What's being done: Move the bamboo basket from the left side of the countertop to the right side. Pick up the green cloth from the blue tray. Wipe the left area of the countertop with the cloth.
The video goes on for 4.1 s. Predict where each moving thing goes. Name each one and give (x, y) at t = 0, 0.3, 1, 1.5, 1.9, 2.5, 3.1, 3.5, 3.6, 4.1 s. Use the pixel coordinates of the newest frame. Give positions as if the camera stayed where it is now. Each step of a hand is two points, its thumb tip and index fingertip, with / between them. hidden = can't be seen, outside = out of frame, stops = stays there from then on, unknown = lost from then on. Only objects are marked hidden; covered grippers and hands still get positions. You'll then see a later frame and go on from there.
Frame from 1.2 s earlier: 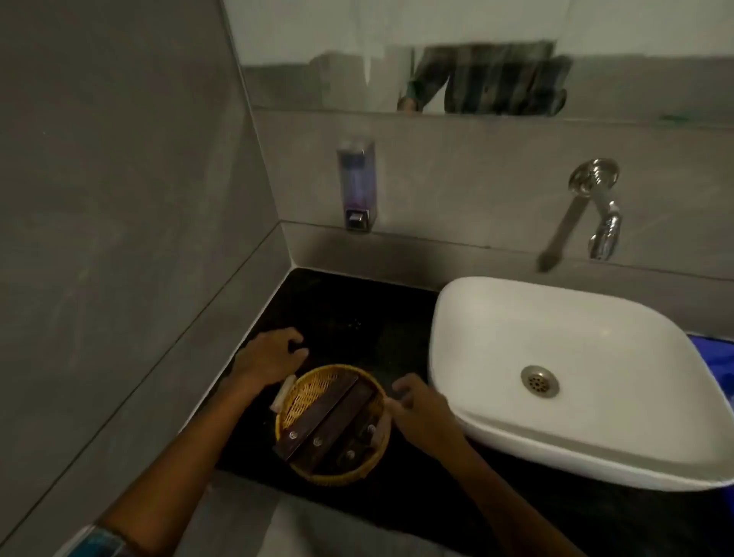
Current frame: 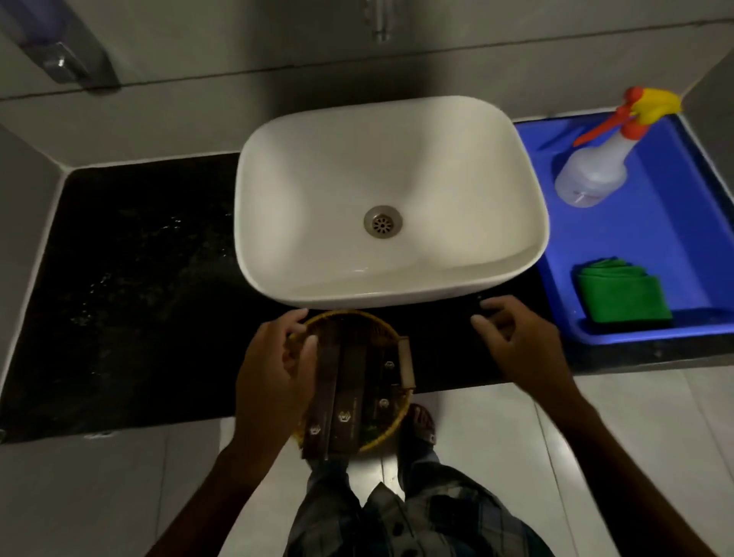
green folded cloth: (622, 294) (620, 289) (641, 260) (96, 385) (88, 369) (9, 391) (40, 350) (187, 226) (105, 233) (216, 205)
left hand: (312, 339)/(305, 312) (541, 290)/(558, 269) (585, 274)/(583, 235) (117, 367)/(91, 349) (30, 411)/(38, 388) (24, 434)/(19, 410) (28, 430)/(19, 407) (68, 368)/(45, 341) (73, 366)/(49, 340) (94, 310)/(73, 287)
right hand: (472, 322)/(481, 307) (622, 295)/(647, 281) (648, 258)/(633, 241) (170, 350)/(152, 327) (113, 398)/(125, 349) (53, 427)/(45, 382) (79, 384)/(71, 343) (172, 240)/(193, 214) (112, 258)/(127, 228) (205, 216)/(226, 193)

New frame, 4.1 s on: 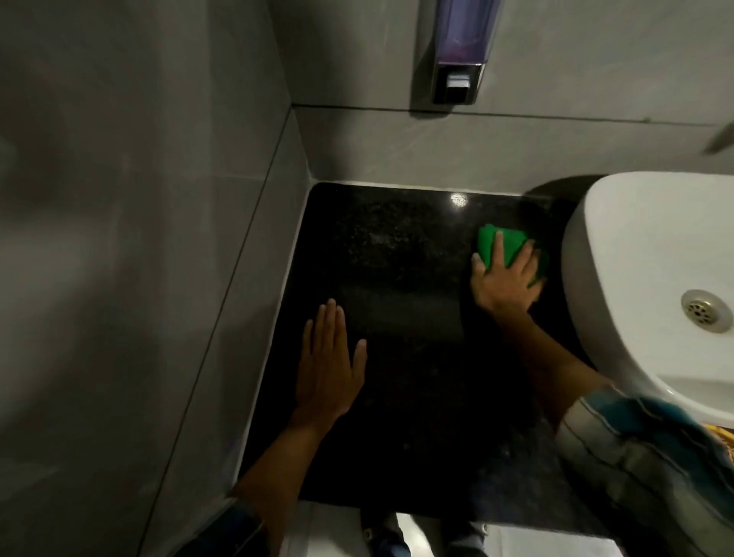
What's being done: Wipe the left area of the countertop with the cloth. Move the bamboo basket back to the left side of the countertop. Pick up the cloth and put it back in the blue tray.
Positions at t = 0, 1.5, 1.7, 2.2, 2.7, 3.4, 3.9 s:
round bamboo basket with brown boxes: (716, 526) (716, 526) (716, 526) (542, 456) (407, 375) (386, 354) (386, 354)
green folded cloth: (508, 253) (442, 245) (442, 245) (442, 245) (442, 245) (569, 259) outside
left hand: (360, 345)/(334, 312) (521, 426)/(519, 393) (631, 512)/(626, 457) (477, 409)/(469, 384) (344, 363)/(336, 342) (550, 291)/(514, 275) outside
right hand: (471, 259)/(494, 237) outside outside (657, 506)/(655, 487) (489, 285)/(497, 289) (620, 270)/(576, 252) outside

